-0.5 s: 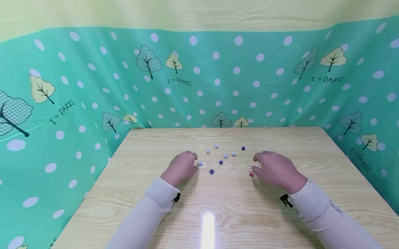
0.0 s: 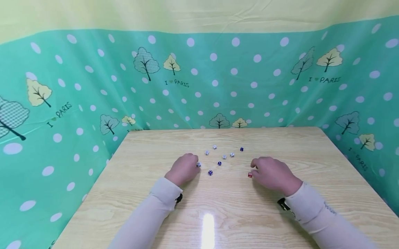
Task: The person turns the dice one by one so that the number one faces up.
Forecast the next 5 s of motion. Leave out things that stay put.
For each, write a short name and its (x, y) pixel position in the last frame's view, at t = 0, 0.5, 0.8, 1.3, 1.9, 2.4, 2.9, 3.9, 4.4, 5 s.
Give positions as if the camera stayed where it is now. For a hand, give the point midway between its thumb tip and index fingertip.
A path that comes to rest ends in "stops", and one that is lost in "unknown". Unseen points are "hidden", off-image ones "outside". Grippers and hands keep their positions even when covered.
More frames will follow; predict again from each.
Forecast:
white die: (199, 165) (199, 165) (199, 166) (196, 172) (194, 182) (198, 190) (197, 192) stops
left hand: (194, 169) (195, 168) (194, 168) (192, 175) (190, 186) (194, 194) (192, 197) unknown
right hand: (251, 171) (250, 173) (250, 173) (249, 176) stops

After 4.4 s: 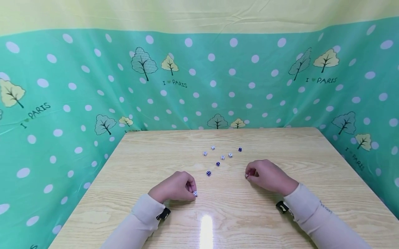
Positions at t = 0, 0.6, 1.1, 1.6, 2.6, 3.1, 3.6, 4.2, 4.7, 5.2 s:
red die: (247, 176) (248, 176) (248, 176) (247, 175) (247, 176) (249, 175) (249, 176) (253, 175) (260, 175) (270, 174)
right hand: (246, 179) (248, 178) (245, 181) (246, 179) (247, 179) (249, 179) (248, 179) (252, 179) (260, 179) (270, 178)

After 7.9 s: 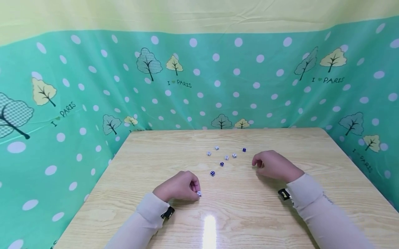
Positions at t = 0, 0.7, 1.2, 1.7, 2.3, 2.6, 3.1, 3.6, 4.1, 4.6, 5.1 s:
blue die: (213, 174) (213, 174) (213, 174) (213, 174) (212, 172) (214, 172) (225, 174) (238, 177) (250, 181) stops
right hand: (254, 170) (231, 169) (217, 172) (210, 173) (209, 176) (211, 177) (222, 178) (236, 181) (247, 186) stops

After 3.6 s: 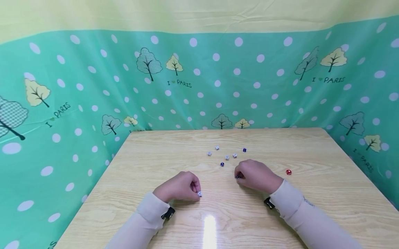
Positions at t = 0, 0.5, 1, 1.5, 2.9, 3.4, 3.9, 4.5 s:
blue die: (238, 177) (251, 181) stops
right hand: (236, 182) (248, 186) stops

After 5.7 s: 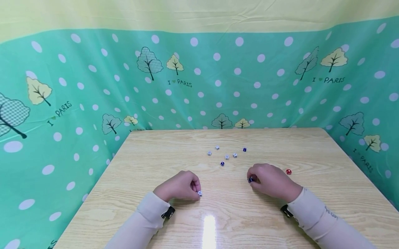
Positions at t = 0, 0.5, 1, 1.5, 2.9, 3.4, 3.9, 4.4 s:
blue die: (251, 180) (251, 180) (251, 179) (252, 180) (263, 176) (282, 172) (293, 168) (295, 169)
right hand: (249, 184) (249, 185) (250, 184) (251, 183) (261, 181) (281, 176) (292, 171) (294, 173)

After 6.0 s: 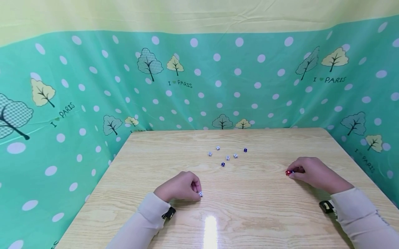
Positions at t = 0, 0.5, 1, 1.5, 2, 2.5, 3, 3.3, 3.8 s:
right hand: (288, 177) (286, 174) (265, 168) (247, 168) (234, 167) (223, 166) (221, 169) (221, 170) (225, 174)

